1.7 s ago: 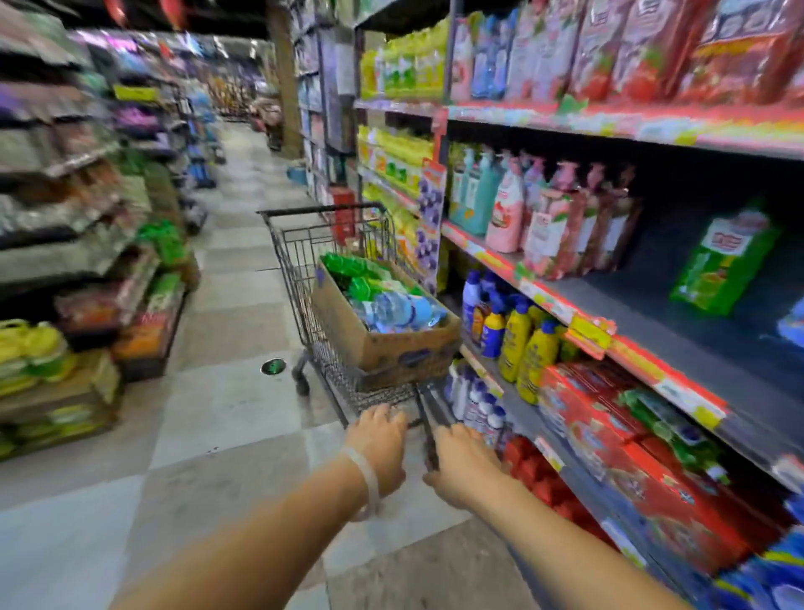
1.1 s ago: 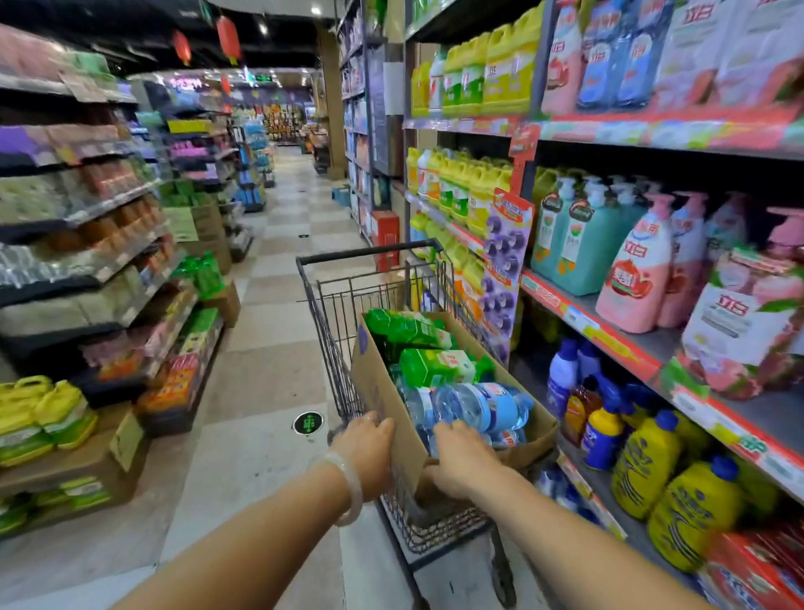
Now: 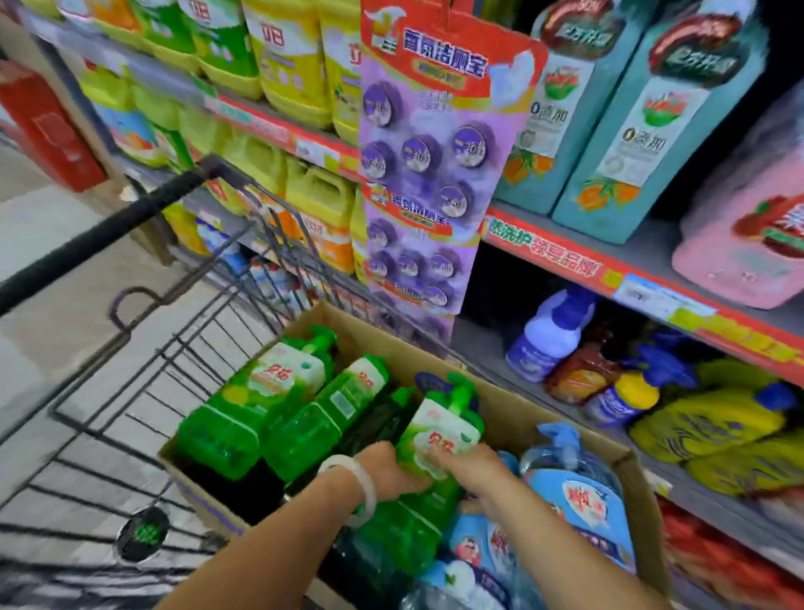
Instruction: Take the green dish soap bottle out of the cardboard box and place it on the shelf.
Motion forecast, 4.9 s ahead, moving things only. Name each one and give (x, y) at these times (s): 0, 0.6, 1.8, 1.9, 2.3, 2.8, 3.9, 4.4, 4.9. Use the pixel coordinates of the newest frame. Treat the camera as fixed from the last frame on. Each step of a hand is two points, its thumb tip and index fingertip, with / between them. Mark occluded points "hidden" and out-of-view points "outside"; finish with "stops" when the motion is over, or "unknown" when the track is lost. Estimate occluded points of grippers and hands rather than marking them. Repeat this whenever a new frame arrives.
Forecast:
green dish soap pump bottle: (425, 475) (447, 447) hidden hidden hidden hidden hidden hidden hidden
left hand: (431, 481)/(412, 466) (451, 499)/(426, 431) unknown
right hand: (419, 447)/(435, 451) (430, 435)/(472, 411) unknown

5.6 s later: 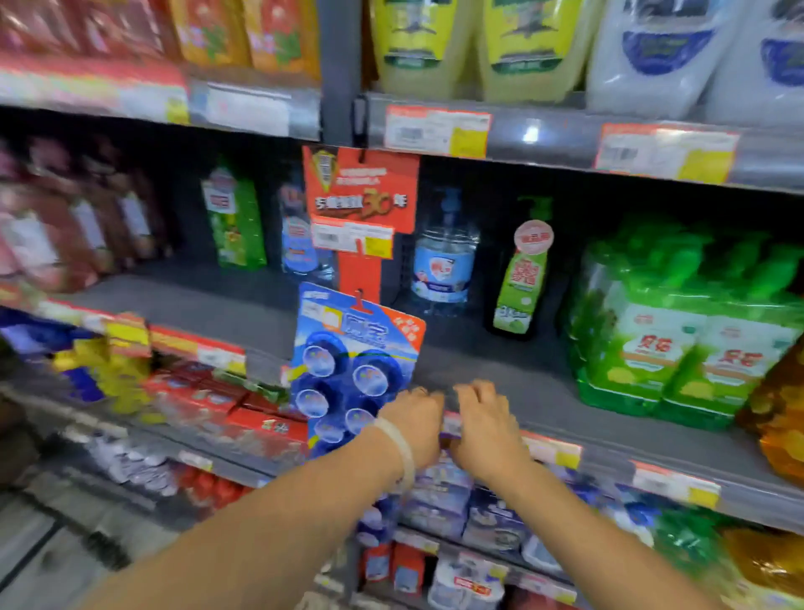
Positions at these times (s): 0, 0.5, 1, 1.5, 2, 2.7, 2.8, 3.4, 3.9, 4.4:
left hand: (440, 434)/(433, 409) outside outside outside outside outside outside outside outside outside/(189, 576)
right hand: (445, 433)/(453, 383) outside outside outside outside outside outside outside outside outside

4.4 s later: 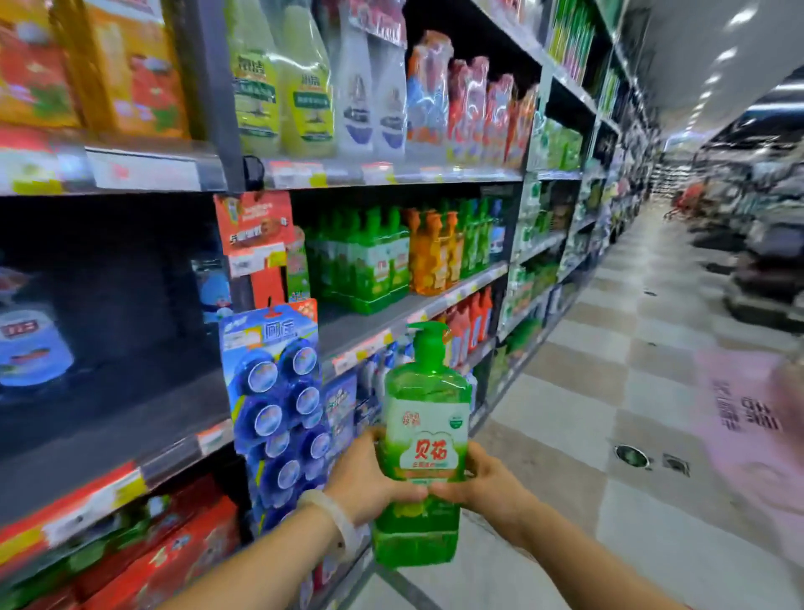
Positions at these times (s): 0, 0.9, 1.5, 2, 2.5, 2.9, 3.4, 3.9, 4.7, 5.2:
green dish soap pump bottle: (422, 455) (412, 262) stops
left hand: (425, 493)/(400, 440) (426, 275)/(404, 257) (423, 277)/(399, 263) (423, 278)/(399, 267) (402, 333)/(382, 325) outside/(217, 600) unknown
right hand: (429, 499)/(430, 454) (424, 279)/(417, 259) (419, 280)/(411, 266) (417, 280)/(412, 277) (400, 328)/(393, 323) (292, 548)/(251, 532) unknown

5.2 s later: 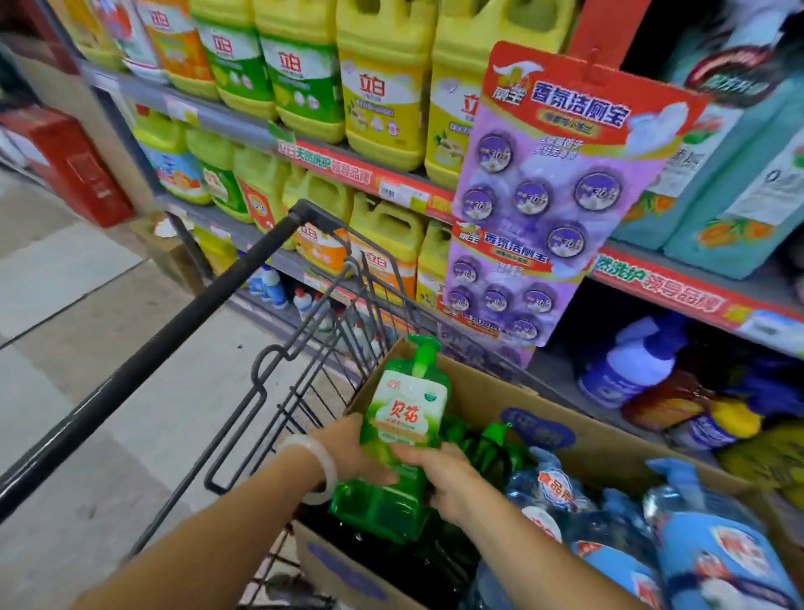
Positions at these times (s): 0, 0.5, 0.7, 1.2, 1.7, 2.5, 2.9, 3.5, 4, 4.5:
green dish soap pump bottle: (396, 443) outside outside hidden hidden hidden hidden hidden hidden hidden
left hand: (403, 479)/(382, 442) outside unknown
right hand: (384, 452)/(400, 445) outside outside unknown

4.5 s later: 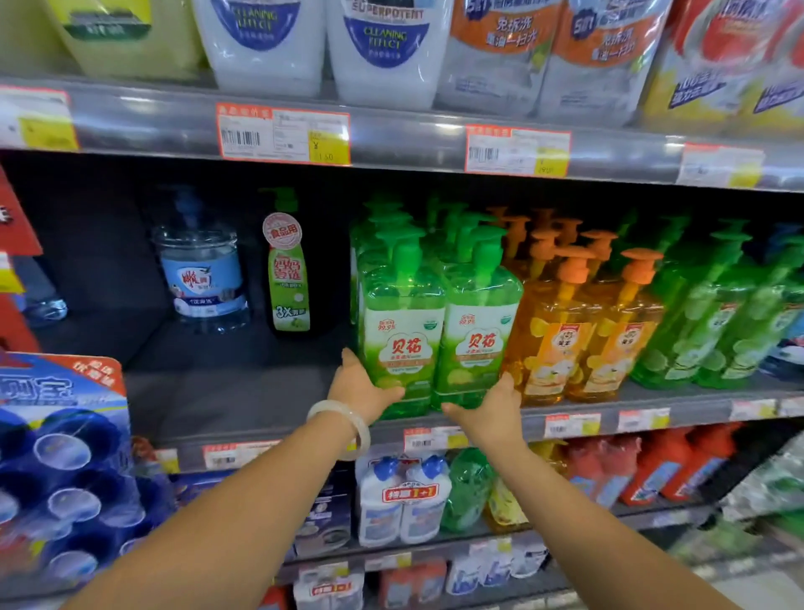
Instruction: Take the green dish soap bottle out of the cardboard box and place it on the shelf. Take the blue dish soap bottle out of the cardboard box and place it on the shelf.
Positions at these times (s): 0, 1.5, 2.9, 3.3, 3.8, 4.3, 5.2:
clear blue-label dish soap bottle: outside outside outside hidden hidden hidden (224, 322)

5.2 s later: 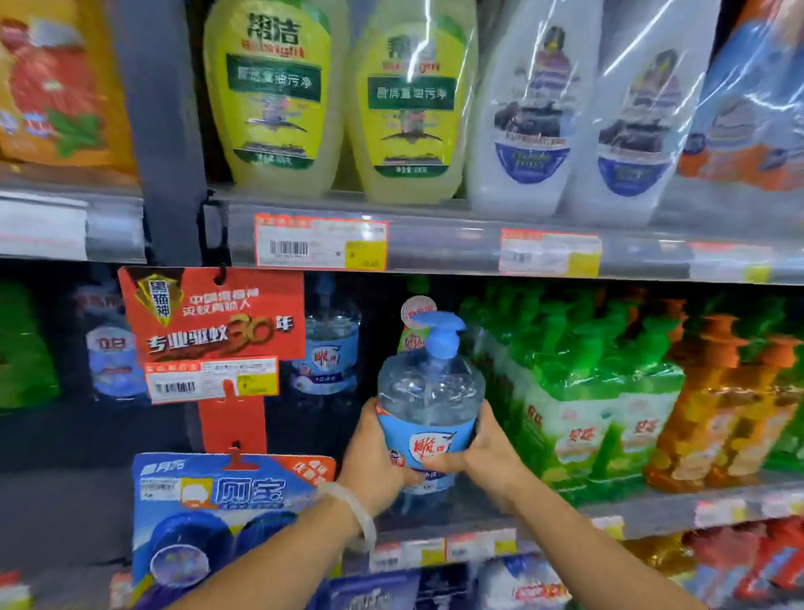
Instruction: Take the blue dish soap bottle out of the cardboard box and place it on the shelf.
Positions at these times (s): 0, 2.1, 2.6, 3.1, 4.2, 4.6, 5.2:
clear blue-label dish soap bottle: (428, 415) (317, 388) hidden hidden hidden hidden hidden
left hand: (427, 477)/(405, 408) outside/(359, 563) unknown

